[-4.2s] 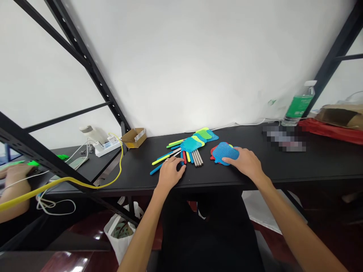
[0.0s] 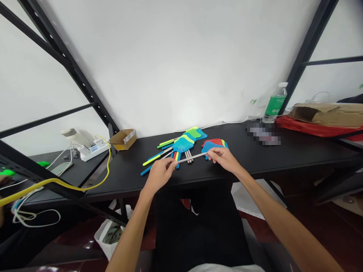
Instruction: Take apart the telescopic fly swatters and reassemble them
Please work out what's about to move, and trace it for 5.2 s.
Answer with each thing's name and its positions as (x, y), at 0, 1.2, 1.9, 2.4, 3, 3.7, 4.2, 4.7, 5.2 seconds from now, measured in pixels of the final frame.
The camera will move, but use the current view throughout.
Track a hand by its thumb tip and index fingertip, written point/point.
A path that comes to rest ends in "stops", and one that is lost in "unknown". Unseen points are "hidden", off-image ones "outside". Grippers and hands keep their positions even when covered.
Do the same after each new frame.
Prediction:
silver telescopic rod: (192, 157) (197, 161) (200, 157) (208, 158) (204, 155) stops
blue swatter handle: (172, 156) (172, 156) (171, 158) (181, 163) (178, 162) (180, 164) (181, 165) (180, 162) (179, 160)
left hand: (177, 162)/(177, 168) (174, 162)/(175, 160) (169, 166)/(169, 165) (170, 162)/(174, 162) (170, 157)/(174, 158) (172, 158)/(175, 159) (173, 158)/(178, 161) (173, 159)/(175, 159) (172, 160)/(173, 158)
right hand: (209, 153)/(207, 158) (208, 154)/(209, 159) (211, 151)/(212, 155) (215, 147)/(214, 150) (218, 148)/(218, 149) stops

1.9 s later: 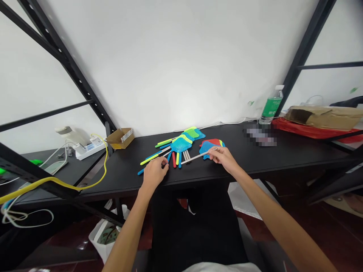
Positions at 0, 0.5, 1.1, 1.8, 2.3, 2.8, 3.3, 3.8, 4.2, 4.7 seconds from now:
silver telescopic rod: (198, 156) (206, 157) (202, 154) (203, 155) (203, 156) (202, 152) (202, 154) (203, 154) (199, 154) (194, 159)
blue swatter handle: (169, 157) (179, 162) (176, 161) (178, 163) (179, 164) (178, 161) (177, 159) (178, 161) (174, 160) (169, 164)
left hand: (167, 165)/(167, 164) (167, 161)/(172, 161) (168, 157)/(172, 157) (170, 157)/(173, 158) (171, 157)/(175, 161) (172, 158)/(173, 158) (170, 159)/(171, 157) (170, 158)/(173, 159) (166, 156)/(170, 158) (171, 160)/(173, 161)
right hand: (209, 150)/(209, 155) (213, 147)/(212, 150) (216, 148)/(216, 149) (216, 148)/(215, 149) (216, 148)/(215, 149) (216, 147)/(214, 148) (216, 147)/(214, 149) (214, 147)/(212, 150) (209, 148)/(209, 154) (207, 151)/(217, 160)

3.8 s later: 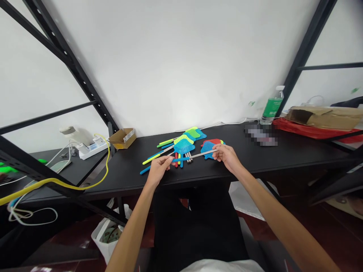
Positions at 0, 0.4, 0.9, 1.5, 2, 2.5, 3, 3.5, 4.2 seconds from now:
silver telescopic rod: (204, 153) (201, 154) (196, 158) (196, 156) (196, 157) (196, 157) (196, 159) (190, 151) (190, 152)
blue swatter handle: (181, 159) (177, 159) (172, 163) (175, 160) (175, 161) (174, 160) (174, 163) (170, 158) (170, 159)
right hand: (216, 147)/(213, 149) (211, 148)/(211, 153) (209, 150)/(219, 159) (204, 158)/(206, 161) (207, 155)/(208, 159) (206, 155)/(207, 157) (207, 156)/(207, 158) (208, 153)/(212, 142) (208, 156)/(216, 141)

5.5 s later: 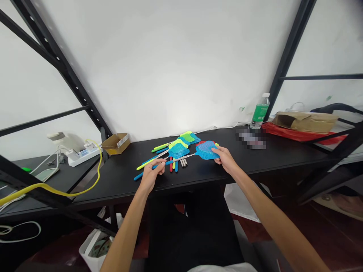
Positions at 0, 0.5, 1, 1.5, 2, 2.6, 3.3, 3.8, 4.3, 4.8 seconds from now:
blue swatter head: (206, 150) (206, 151) (203, 152) (199, 148) (168, 143) stops
silver telescopic rod: (185, 156) (184, 158) (183, 159) (179, 155) (158, 153) stops
blue swatter handle: (164, 163) (165, 165) (163, 166) (161, 162) (148, 163) (145, 166) stops
silver telescopic rod: (185, 162) (185, 162) (185, 162) (185, 162) (185, 162) (185, 162) (189, 160) (198, 166) (204, 154) (198, 158)
left hand: (165, 163)/(167, 162) (167, 164)/(168, 163) (167, 165)/(168, 163) (159, 162)/(160, 160) (147, 165)/(150, 162) (175, 170)/(178, 167) (172, 170)/(176, 166) (164, 170)/(171, 162) (165, 169)/(171, 164) (170, 169)/(174, 165)
right hand: (210, 149)/(214, 153) (209, 149)/(214, 155) (207, 150)/(213, 157) (206, 150)/(207, 153) (204, 153)/(201, 152) (194, 168)/(189, 162) (191, 168)/(190, 169) (201, 168)/(204, 171) (202, 154)/(197, 155) (198, 156)/(198, 157)

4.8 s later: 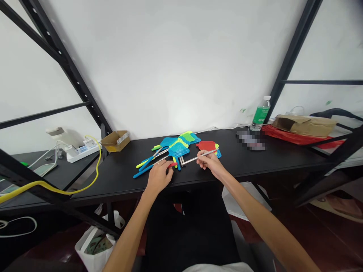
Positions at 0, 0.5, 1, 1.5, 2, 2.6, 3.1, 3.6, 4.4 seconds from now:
red swatter handle: (171, 165) (173, 167) (174, 168) (175, 169) (175, 167) (173, 168) (174, 170) stops
silver telescopic rod: (200, 157) (194, 160) (195, 161) (194, 161) (194, 158) (189, 159) (188, 164) stops
red swatter head: (207, 146) (207, 146) (207, 146) (207, 146) (207, 146) (207, 146) (207, 146) (209, 145) (204, 157)
left hand: (171, 167)/(175, 164) (172, 169)/(176, 165) (173, 169)/(176, 165) (176, 171)/(181, 165) (174, 169)/(178, 163) (174, 168)/(177, 162) (179, 172)/(180, 165) stops
right hand: (199, 155)/(199, 157) (199, 155)/(195, 159) (199, 157)/(197, 160) (199, 155)/(195, 161) (199, 153)/(197, 156) (201, 152)/(198, 156) (195, 159)/(199, 170) (201, 154)/(199, 153) (205, 156)/(212, 147)

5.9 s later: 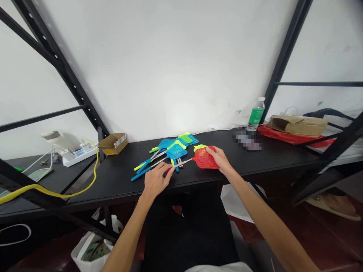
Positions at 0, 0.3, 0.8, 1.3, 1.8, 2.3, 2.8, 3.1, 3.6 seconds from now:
red swatter handle: (170, 169) (169, 171) (169, 172) (169, 173) (167, 174) (167, 174) (150, 161) (149, 164) (145, 169)
silver telescopic rod: (184, 162) (184, 164) (184, 166) (184, 167) (183, 167) (182, 167) (157, 148) (156, 154) (155, 156)
red swatter head: (206, 158) (207, 159) (207, 160) (207, 160) (206, 160) (204, 161) (165, 129) (167, 144) (166, 144)
left hand: (173, 169)/(173, 167) (173, 170)/(173, 168) (173, 171)/(175, 170) (173, 171)/(175, 170) (173, 172)/(175, 171) (173, 172)/(174, 170) (154, 167)/(158, 160) (160, 168)/(156, 164) (177, 176)/(180, 165)
right hand: (206, 148)/(205, 150) (206, 148)/(204, 151) (206, 149)/(204, 151) (205, 150)/(203, 151) (205, 150)/(203, 152) (204, 149)/(202, 152) (207, 149)/(205, 147) (207, 150)/(206, 147) (203, 157)/(206, 146)

